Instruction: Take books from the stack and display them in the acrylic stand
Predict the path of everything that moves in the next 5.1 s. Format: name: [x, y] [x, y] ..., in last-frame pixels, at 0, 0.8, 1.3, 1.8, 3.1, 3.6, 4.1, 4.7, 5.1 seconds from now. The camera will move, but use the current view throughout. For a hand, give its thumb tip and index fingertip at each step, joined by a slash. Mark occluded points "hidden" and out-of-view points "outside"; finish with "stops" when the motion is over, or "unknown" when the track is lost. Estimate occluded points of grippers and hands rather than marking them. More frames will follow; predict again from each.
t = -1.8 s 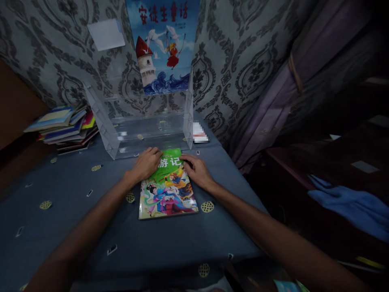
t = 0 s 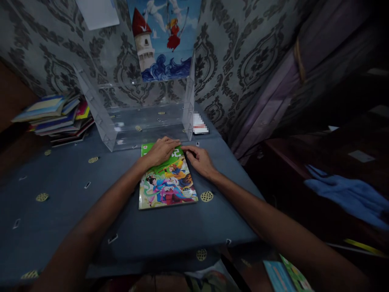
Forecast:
left hand: [174, 148]/[181, 145] [174, 150]/[182, 148] [174, 152]/[184, 148] [174, 153]/[186, 148] [179, 160]/[187, 157] [182, 165]/[187, 161] [182, 169]/[189, 166] [183, 176]/[190, 172] [184, 180]/[190, 176]
right hand: [186, 152]/[178, 149] [186, 152]/[178, 149] [187, 152]/[178, 150] [187, 153]/[178, 151] [190, 158]/[181, 156] [191, 161]/[182, 160] [192, 165]/[182, 162] [193, 172]/[182, 170] [195, 177]/[183, 174]

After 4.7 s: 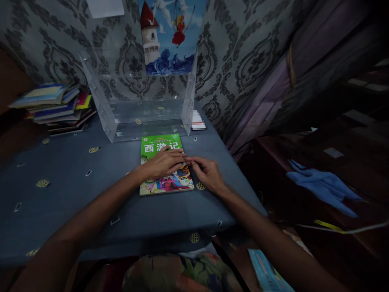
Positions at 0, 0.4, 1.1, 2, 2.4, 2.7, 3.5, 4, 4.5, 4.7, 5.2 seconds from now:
left hand: [182, 166]/[188, 163] [183, 169]/[188, 166] [186, 177]/[192, 175] [187, 187]/[196, 184] [186, 193]/[194, 187] [183, 200]/[191, 188] [176, 208]/[180, 191] [165, 208]/[167, 193] [149, 210]/[152, 196] [146, 210]/[149, 196] [144, 204]/[148, 191]
right hand: [192, 162]/[182, 160] [193, 166]/[182, 164] [196, 174]/[185, 169] [199, 182]/[188, 176] [200, 185]/[189, 180] [200, 186]/[188, 182] [189, 195]/[178, 189] [182, 201]/[171, 192] [163, 202]/[152, 194] [154, 200]/[145, 194] [146, 191]/[137, 186]

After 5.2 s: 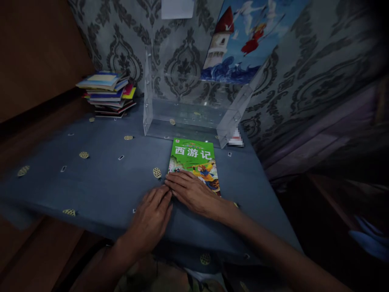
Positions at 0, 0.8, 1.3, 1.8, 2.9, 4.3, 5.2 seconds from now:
green Journey to the West book: [193, 166] [193, 166] [193, 166] [193, 166] [193, 166] [193, 177] [217, 158]
left hand: [169, 205]/[175, 193] [175, 155]/[179, 153] [176, 149]/[181, 145] [177, 148]/[181, 144] [222, 206]/[231, 204] [185, 149]/[183, 153] [199, 146]/[191, 147]
right hand: [171, 192]/[163, 184] [176, 148]/[168, 145] [198, 150]/[190, 145] [213, 151]/[205, 144] [212, 151]/[205, 144] [201, 182]/[211, 164] [234, 165]/[247, 148]

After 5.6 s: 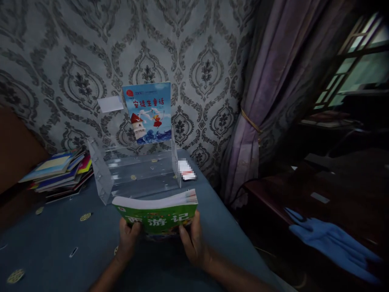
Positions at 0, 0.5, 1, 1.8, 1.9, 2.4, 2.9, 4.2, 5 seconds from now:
green Journey to the West book: [158, 219] [163, 219] [166, 221] [157, 194] [154, 156] [152, 118] [152, 126] [155, 134] [155, 134]
left hand: [139, 217]/[137, 215] [140, 217]/[138, 215] [140, 223]/[143, 217] [141, 185]/[145, 185] [137, 153]/[141, 150] [132, 119]/[130, 111] [137, 125]/[137, 122] [136, 127]/[136, 127] [137, 127]/[136, 128]
right hand: [180, 224]/[186, 196] [183, 225]/[187, 199] [196, 246]/[189, 230] [177, 189]/[174, 188] [172, 157]/[171, 156] [165, 123]/[164, 113] [166, 127]/[165, 121] [170, 123]/[165, 120] [170, 124]/[165, 119]

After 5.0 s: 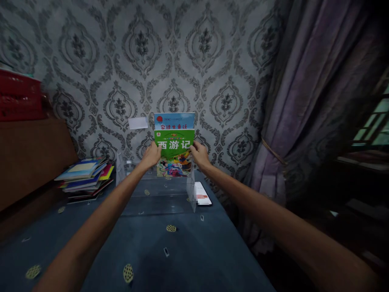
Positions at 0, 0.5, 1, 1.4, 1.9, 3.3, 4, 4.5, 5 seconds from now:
blue book with cream panel and barcode: [78, 170] [78, 170] [78, 170] [78, 170] [78, 170] [78, 173] [69, 201] [65, 235] [66, 238]
left hand: [160, 146]/[158, 146] [156, 143]/[155, 144] [157, 141]/[159, 145] [157, 144]/[158, 147] [153, 154]/[153, 151] [83, 183]/[90, 176] [72, 225]/[83, 209] [38, 287]/[66, 257] [75, 218]/[71, 213]
right hand: [190, 146]/[186, 141] [192, 147]/[189, 145] [192, 147]/[190, 146] [192, 148]/[190, 147] [192, 156]/[191, 151] [190, 232]/[187, 229] [189, 233]/[187, 230] stops

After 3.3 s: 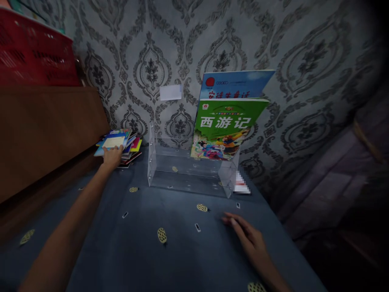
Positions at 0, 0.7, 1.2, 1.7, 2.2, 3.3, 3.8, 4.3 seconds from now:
blue book with cream panel and barcode: [113, 143] [109, 167] [108, 194] [109, 196] [112, 215] [190, 237] [221, 262] [214, 253]
left hand: [118, 152]/[123, 147] [112, 187]/[119, 176] [94, 226]/[110, 210] [114, 182]/[110, 177] [119, 199]/[120, 188] [193, 219]/[191, 203] [214, 224]/[199, 209] [212, 215]/[207, 209]
right hand: [230, 219]/[223, 214] [230, 220]/[222, 215] [229, 220]/[222, 215] [228, 221]/[220, 216] [226, 223]/[217, 217] [237, 219]/[228, 212] [247, 219]/[236, 212] [252, 219]/[241, 217]

